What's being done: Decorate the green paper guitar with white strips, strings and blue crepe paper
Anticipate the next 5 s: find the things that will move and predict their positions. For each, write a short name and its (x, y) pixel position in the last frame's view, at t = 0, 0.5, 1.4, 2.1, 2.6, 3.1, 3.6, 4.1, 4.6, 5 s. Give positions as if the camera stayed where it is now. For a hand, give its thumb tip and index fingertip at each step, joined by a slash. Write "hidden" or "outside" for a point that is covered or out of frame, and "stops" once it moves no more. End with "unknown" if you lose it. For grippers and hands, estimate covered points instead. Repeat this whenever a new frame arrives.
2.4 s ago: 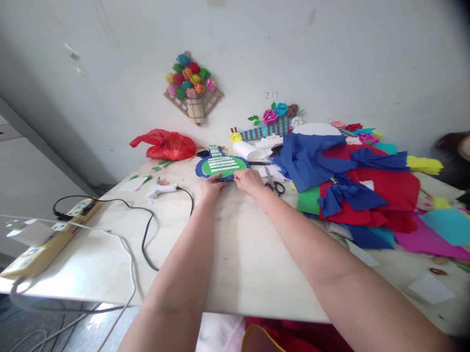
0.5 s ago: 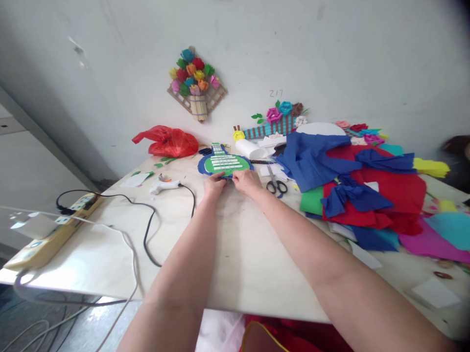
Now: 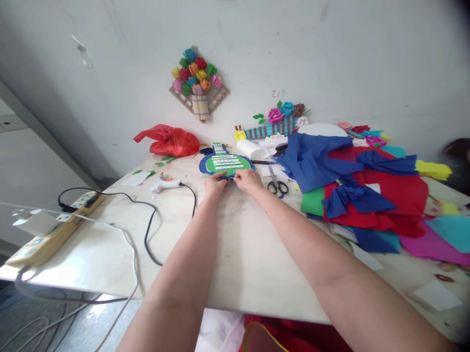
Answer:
left hand: (228, 181)/(227, 173) (221, 171)/(215, 170) (219, 174)/(220, 171) stops

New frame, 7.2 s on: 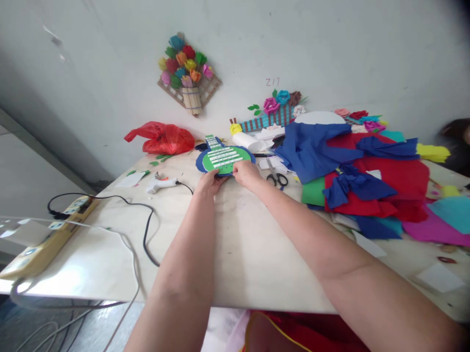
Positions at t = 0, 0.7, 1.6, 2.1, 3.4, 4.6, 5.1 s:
right hand: (236, 173)/(233, 174) (237, 172)/(239, 172) (237, 172)/(236, 169) (234, 174)/(233, 172) (238, 171)/(244, 166) (246, 167)/(250, 166) (240, 171)/(246, 172)

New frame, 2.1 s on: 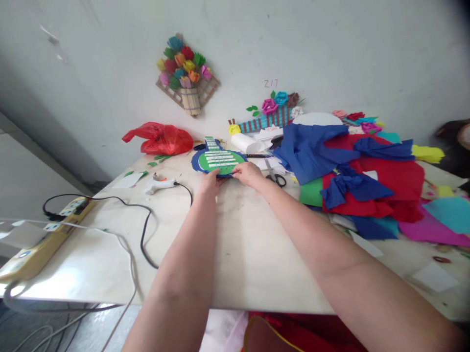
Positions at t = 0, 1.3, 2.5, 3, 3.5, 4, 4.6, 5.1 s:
left hand: (220, 169)/(214, 160) (217, 170)/(214, 162) (215, 170)/(211, 163) (214, 169)/(211, 163) (209, 166)/(212, 163) stops
right hand: (233, 175)/(231, 173) (237, 172)/(243, 166) (245, 168)/(248, 167) (238, 172)/(245, 172) (230, 168)/(235, 173) stops

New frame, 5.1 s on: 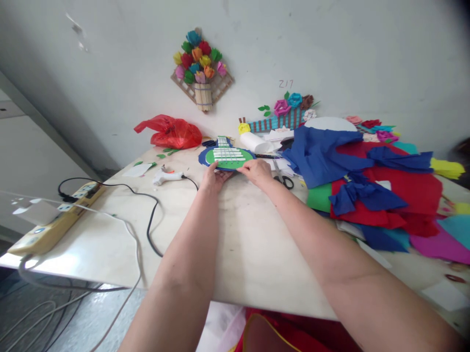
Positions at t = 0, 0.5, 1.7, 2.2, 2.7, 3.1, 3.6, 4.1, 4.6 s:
right hand: (238, 167)/(243, 171) (239, 169)/(244, 171) (244, 167)/(248, 169) (246, 166)/(250, 167) (248, 166)/(251, 167) (253, 172)/(262, 176) (254, 156)/(260, 164) (253, 154)/(257, 161) (255, 160)/(262, 162)

